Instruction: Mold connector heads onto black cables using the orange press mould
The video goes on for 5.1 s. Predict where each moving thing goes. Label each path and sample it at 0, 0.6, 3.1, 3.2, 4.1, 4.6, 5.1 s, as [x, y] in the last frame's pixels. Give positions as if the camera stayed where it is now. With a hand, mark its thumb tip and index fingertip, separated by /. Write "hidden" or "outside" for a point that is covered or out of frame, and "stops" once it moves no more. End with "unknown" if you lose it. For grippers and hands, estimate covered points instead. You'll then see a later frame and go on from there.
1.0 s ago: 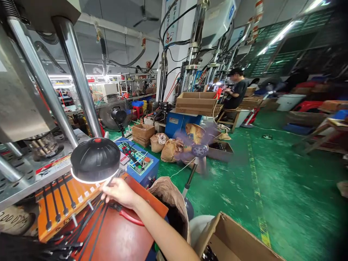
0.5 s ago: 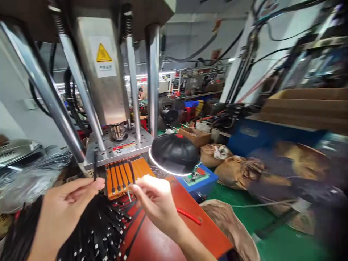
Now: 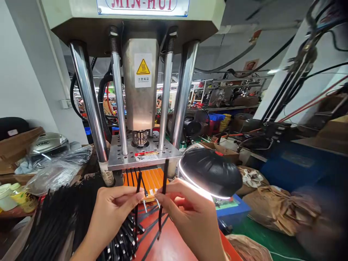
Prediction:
black flat cable: [137, 203] [134, 209] [149, 183] [147, 181] stops
black flat cable: [163, 197] [140, 209] hidden [152, 180] stops
black flat cable: hidden hidden hidden hidden [96, 192] [109, 186] [133, 197]
black flat cable: hidden hidden hidden hidden [167, 210] [138, 197] [141, 200]
left hand: [144, 196]/[146, 190] [138, 186]/[138, 181] [137, 169]/[136, 169] [120, 176]/[117, 182] [88, 184]/[86, 181] [110, 196]/[112, 193] [130, 208]/[136, 205]
right hand: [155, 191]/[157, 200] [136, 215]/[133, 220] unknown

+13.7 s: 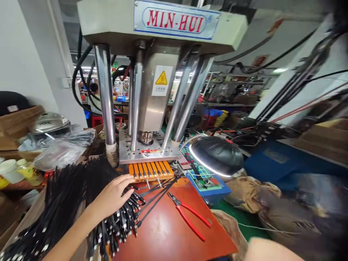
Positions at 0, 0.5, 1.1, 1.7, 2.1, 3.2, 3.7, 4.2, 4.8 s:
bundle of black cables: [54, 207] [54, 207] [54, 207] [54, 207] [59, 206] [57, 211] [59, 212] [56, 215] [53, 217]
left hand: [132, 189]/[136, 181] [137, 171]/[142, 171] [149, 170]/[151, 167] [133, 168]/[132, 169] [79, 195]/[61, 181] [80, 192]/[61, 182] [67, 197]/[56, 184] [72, 204]/[59, 185] [66, 203]/[59, 184]

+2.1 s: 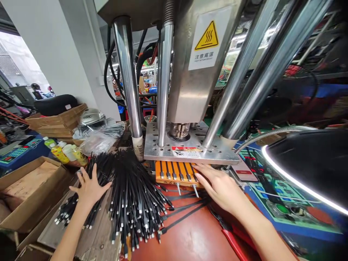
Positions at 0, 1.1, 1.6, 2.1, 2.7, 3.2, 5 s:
bundle of black cables: [90, 187] [88, 191] [90, 192] [88, 194] [86, 194] [84, 197] [91, 188]
left hand: [107, 181]/[94, 166] [108, 179]/[94, 167] [98, 180]/[91, 168] [102, 187]/[93, 169] [97, 185]/[93, 168] [106, 182]/[94, 169] [98, 169]/[89, 171]
right hand: [197, 174]/[192, 167] [197, 172]/[190, 166] [198, 178]/[193, 169] [197, 179]/[193, 171] [105, 213]/[106, 206] [130, 208]/[123, 204] unknown

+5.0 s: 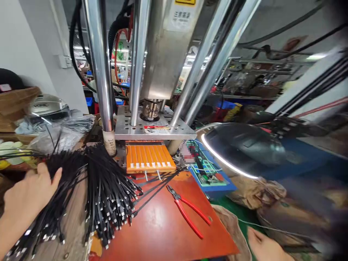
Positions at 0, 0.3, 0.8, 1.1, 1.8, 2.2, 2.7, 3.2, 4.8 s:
bundle of black cables: [52, 192] [53, 191] [37, 202] [37, 202] [37, 202] [37, 202] [37, 202] [37, 202] hidden
black flat cable: hidden hidden hidden [87, 163] [121, 171] [124, 186] [127, 170] [135, 158] hidden
black flat cable: hidden hidden [155, 186] [158, 184] [159, 167] [144, 188] [135, 170] [140, 156] [137, 158]
left hand: [61, 169]/[47, 174] [70, 177]/[44, 175] [93, 156]/[88, 161] [88, 152]/[86, 156] [134, 154]/[136, 153] [140, 163]/[146, 165] [139, 129]/[144, 133] [136, 177]/[141, 169] unknown

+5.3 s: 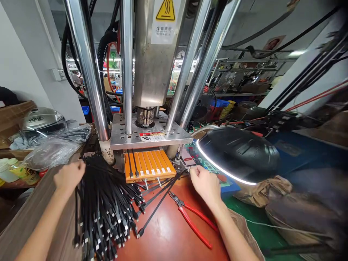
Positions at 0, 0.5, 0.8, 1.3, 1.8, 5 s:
black flat cable: [76, 203] [65, 201] [78, 196] [118, 192] [130, 189] [137, 160]
black flat cable: [166, 187] [159, 190] [167, 183] [153, 216] [136, 188] [142, 160]
black flat cable: [158, 206] [158, 206] [158, 206] [158, 206] hidden [167, 211]
left hand: [84, 163]/[79, 169] [70, 172]/[66, 179] [83, 167]/[82, 164] [126, 192]/[126, 183] [138, 162]/[137, 162] unknown
right hand: [188, 167]/[188, 170] [178, 172]/[177, 181] [178, 176]/[171, 181] [147, 199]/[144, 208] [134, 203]/[140, 221] [178, 175]/[177, 179]

